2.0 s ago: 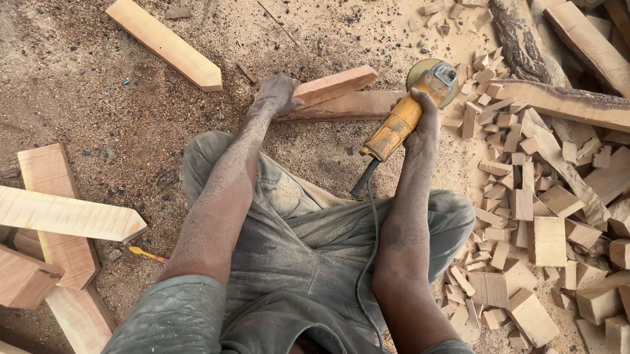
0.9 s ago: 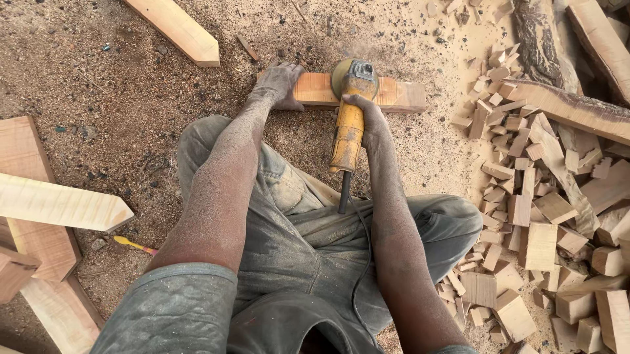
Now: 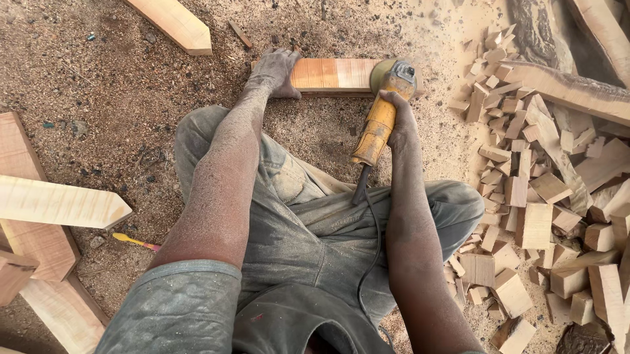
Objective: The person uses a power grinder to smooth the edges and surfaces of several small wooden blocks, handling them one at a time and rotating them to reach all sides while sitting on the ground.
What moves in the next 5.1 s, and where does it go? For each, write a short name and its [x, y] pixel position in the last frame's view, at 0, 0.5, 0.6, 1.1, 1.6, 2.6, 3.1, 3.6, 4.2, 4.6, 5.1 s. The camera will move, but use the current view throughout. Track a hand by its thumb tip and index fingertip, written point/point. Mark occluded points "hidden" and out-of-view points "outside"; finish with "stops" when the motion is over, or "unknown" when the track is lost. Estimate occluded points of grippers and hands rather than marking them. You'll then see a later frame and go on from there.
yellow angle grinder: [384, 111] [355, 115] [371, 114] [352, 107] [388, 102] [411, 111] [364, 107] [391, 104] [379, 120] [350, 121] [390, 112]
right hand: [383, 93]/[381, 94] [350, 100]/[349, 102] [369, 97]/[370, 100] [348, 88]/[348, 93] [392, 81]/[386, 86] [420, 92]/[412, 92] [362, 90]/[361, 91] [389, 82]/[385, 86] [374, 104]/[374, 106] [348, 103]/[347, 106] [394, 93]/[387, 97]

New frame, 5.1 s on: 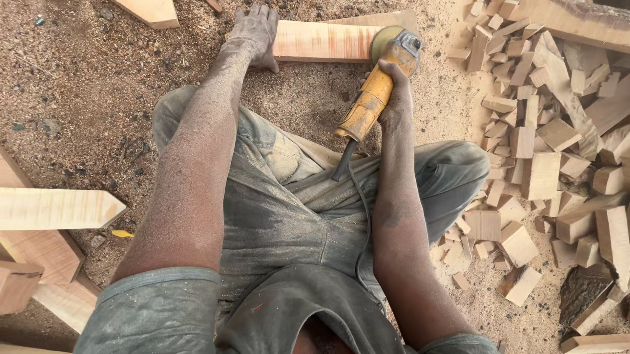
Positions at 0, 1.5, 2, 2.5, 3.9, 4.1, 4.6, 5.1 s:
yellow angle grinder: [379, 85] [369, 92] [395, 91] [439, 82] [400, 90] [392, 81] [433, 83] [417, 80]
reddish pointed wooden block: [315, 41] [310, 40] [310, 42] [310, 42] outside stops
pale yellowish pointed wooden block: [148, 10] [148, 10] [148, 10] [148, 10] outside outside outside [325, 35]
left hand: [276, 73]/[270, 11] [277, 75]/[270, 17] [275, 74]/[273, 18] [285, 62]/[281, 46] outside outside outside [277, 57]/[280, 23]
right hand: [381, 63]/[376, 67] [367, 73]/[367, 74] [403, 66]/[400, 71] [451, 63]/[444, 58] [394, 38]/[385, 31] [402, 42]/[392, 31] [463, 60]/[435, 53] [425, 60]/[418, 57]

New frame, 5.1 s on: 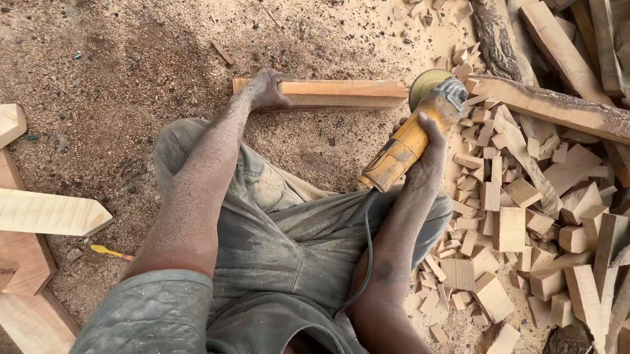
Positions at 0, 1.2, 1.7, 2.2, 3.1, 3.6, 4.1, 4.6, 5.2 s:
yellow angle grinder: [415, 133] [390, 119] [309, 121] [341, 124] [335, 123] [359, 122] [402, 117] [354, 117] [340, 110]
pale yellowish pointed wooden block: [337, 92] [329, 89] [331, 93] [331, 93] [327, 96] [329, 92] [324, 88] [299, 94] [308, 94]
left hand: [290, 108]/[294, 81] [281, 107]/[285, 80] [284, 108]/[288, 83] [280, 106]/[279, 81] [277, 111]/[278, 83] [279, 107]/[279, 82] [275, 102]/[273, 89] [278, 122]/[259, 70] [264, 107]/[272, 78]
right hand: [423, 116]/[416, 114] [391, 99]/[388, 103] [301, 104]/[303, 106] [336, 103]/[337, 108] [329, 105]/[329, 110] [356, 102]/[353, 108] [410, 98]/[407, 99] [351, 99]/[353, 101] [335, 91]/[337, 96]

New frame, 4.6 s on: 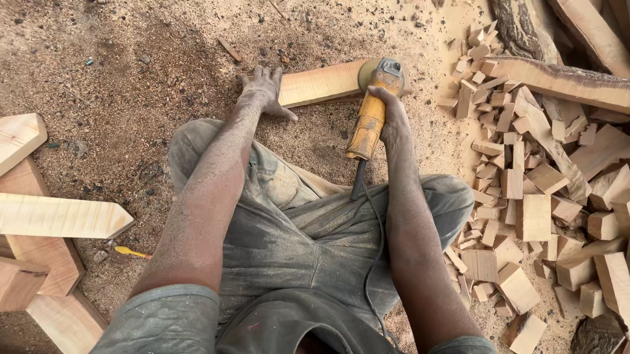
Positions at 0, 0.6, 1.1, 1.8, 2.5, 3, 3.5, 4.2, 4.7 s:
yellow angle grinder: [374, 108] [360, 100] [346, 114] [344, 104] [378, 107] [410, 101] [407, 101] [348, 105] [370, 96]
pale yellowish pointed wooden block: [315, 85] [324, 83] [320, 84] [320, 81] [319, 78] [324, 77] [324, 90] [316, 79] [321, 72]
left hand: [294, 115]/[273, 61] [279, 99]/[287, 68] [279, 114]/[282, 68] [276, 111]/[281, 67] [292, 112]/[279, 68] [323, 110]/[313, 76] [321, 110]/[324, 63] [276, 109]/[267, 59] [278, 107]/[269, 58]
right hand: [371, 89]/[373, 91] [354, 81]/[356, 86] [342, 96]/[345, 98] [338, 88]/[340, 92] [381, 86]/[378, 91] [421, 76]/[418, 77] [419, 75]/[416, 78] [343, 84]/[344, 89] [367, 73]/[366, 79]

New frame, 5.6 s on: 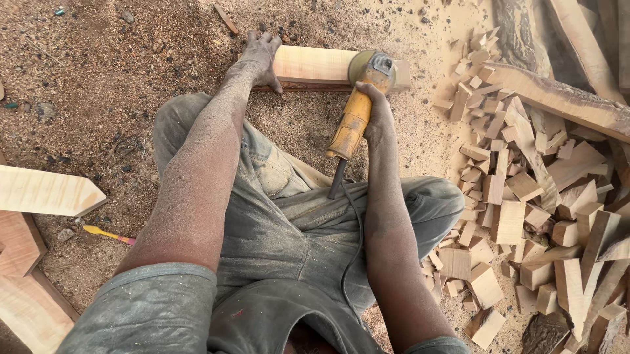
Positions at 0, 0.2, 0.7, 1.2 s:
yellow angle grinder: [360, 104] [333, 97] [379, 100] [417, 105]
left hand: [280, 94]/[277, 42] [278, 95]/[274, 39] [279, 94]/[272, 38] [293, 95]/[301, 35]
right hand: [360, 84]/[358, 88] [332, 78]/[331, 83] [388, 78]/[381, 82] [429, 81]/[423, 80]

